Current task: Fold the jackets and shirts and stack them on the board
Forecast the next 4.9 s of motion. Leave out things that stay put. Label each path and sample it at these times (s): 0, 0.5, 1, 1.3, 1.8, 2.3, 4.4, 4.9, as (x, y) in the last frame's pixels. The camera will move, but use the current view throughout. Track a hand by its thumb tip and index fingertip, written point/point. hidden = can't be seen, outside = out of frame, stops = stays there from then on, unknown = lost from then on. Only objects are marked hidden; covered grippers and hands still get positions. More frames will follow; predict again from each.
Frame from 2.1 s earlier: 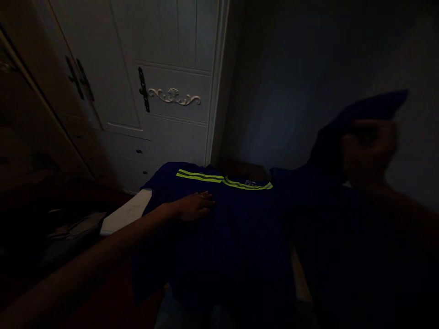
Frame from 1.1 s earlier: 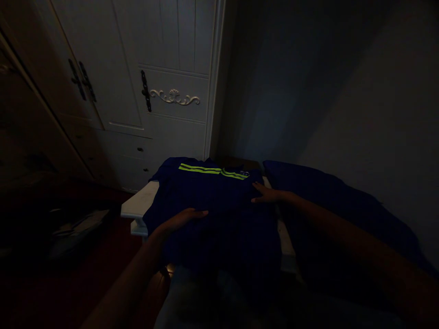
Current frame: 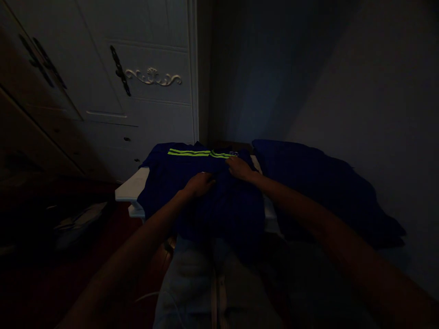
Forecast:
blue jacket with neon reflective stripes: (206, 194) (206, 194) (208, 193) (207, 193) (205, 197) (205, 195) (198, 190) (199, 191)
left hand: (216, 181)/(214, 181) (214, 163)/(211, 166) (218, 167)/(214, 171) (215, 179)/(207, 173) (197, 191)/(189, 194) (185, 169)/(182, 175) unknown
right hand: (231, 168)/(227, 167) (239, 192)/(236, 190) (252, 204)/(251, 206) (238, 208)/(231, 207) (243, 211)/(241, 214) (221, 186)/(215, 175) (196, 172)/(196, 164) (205, 155)/(204, 153)

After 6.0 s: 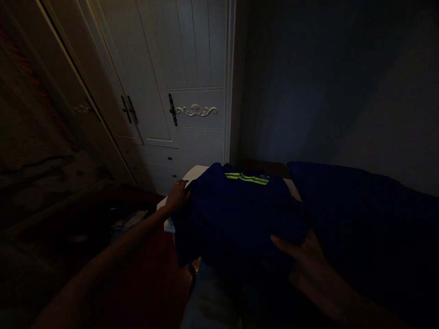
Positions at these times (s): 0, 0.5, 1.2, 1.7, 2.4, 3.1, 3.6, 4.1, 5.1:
blue jacket with neon reflective stripes: (239, 222) (241, 223) (221, 215) (221, 216) (231, 223) (228, 219) (224, 222) (229, 225) (230, 224)
left hand: (189, 191)/(190, 181) (194, 183)/(194, 181) (183, 183)/(184, 183) (179, 183)/(180, 182) (155, 208)/(156, 210) (160, 231)/(168, 234) (160, 240)/(163, 239) (162, 249)/(164, 250) (221, 243)/(219, 253)
right hand: (270, 239)/(268, 230) (264, 327)/(262, 326) (218, 167)/(212, 159) (214, 162)/(213, 162) (235, 171)/(235, 165) (278, 198)/(286, 195) (276, 214)/(278, 211) (291, 202)/(290, 207) (281, 233)/(283, 228)

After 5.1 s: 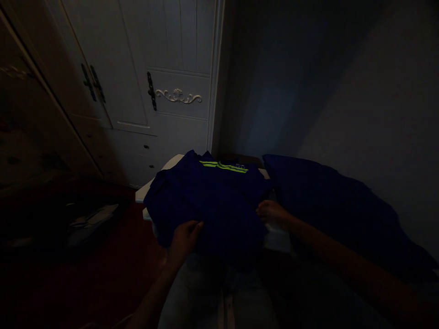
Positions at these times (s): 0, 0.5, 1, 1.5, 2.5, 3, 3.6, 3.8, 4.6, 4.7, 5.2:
left hand: (206, 222)/(203, 232) (176, 229)/(175, 238) (188, 200)/(187, 208) (176, 215)/(174, 220) (197, 173)/(191, 166) (203, 160)/(197, 161) (211, 168)/(208, 167) (212, 163)/(209, 160) (206, 155)/(206, 159) (200, 153)/(199, 156) (195, 163)/(192, 165)
right hand: (256, 212)/(258, 208) (259, 210)/(261, 207) (237, 189)/(236, 185) (214, 193)/(215, 187) (230, 165)/(232, 155) (224, 170)/(227, 167) (228, 171)/(232, 172) (229, 162)/(234, 158) (230, 163)/(238, 161) (232, 163)/(239, 163) unknown

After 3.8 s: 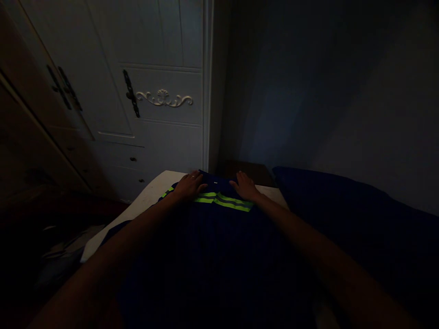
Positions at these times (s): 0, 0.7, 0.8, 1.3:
left hand: (207, 185)/(204, 179) (199, 173)/(200, 177) (190, 171)/(191, 174) (185, 184)/(182, 186)

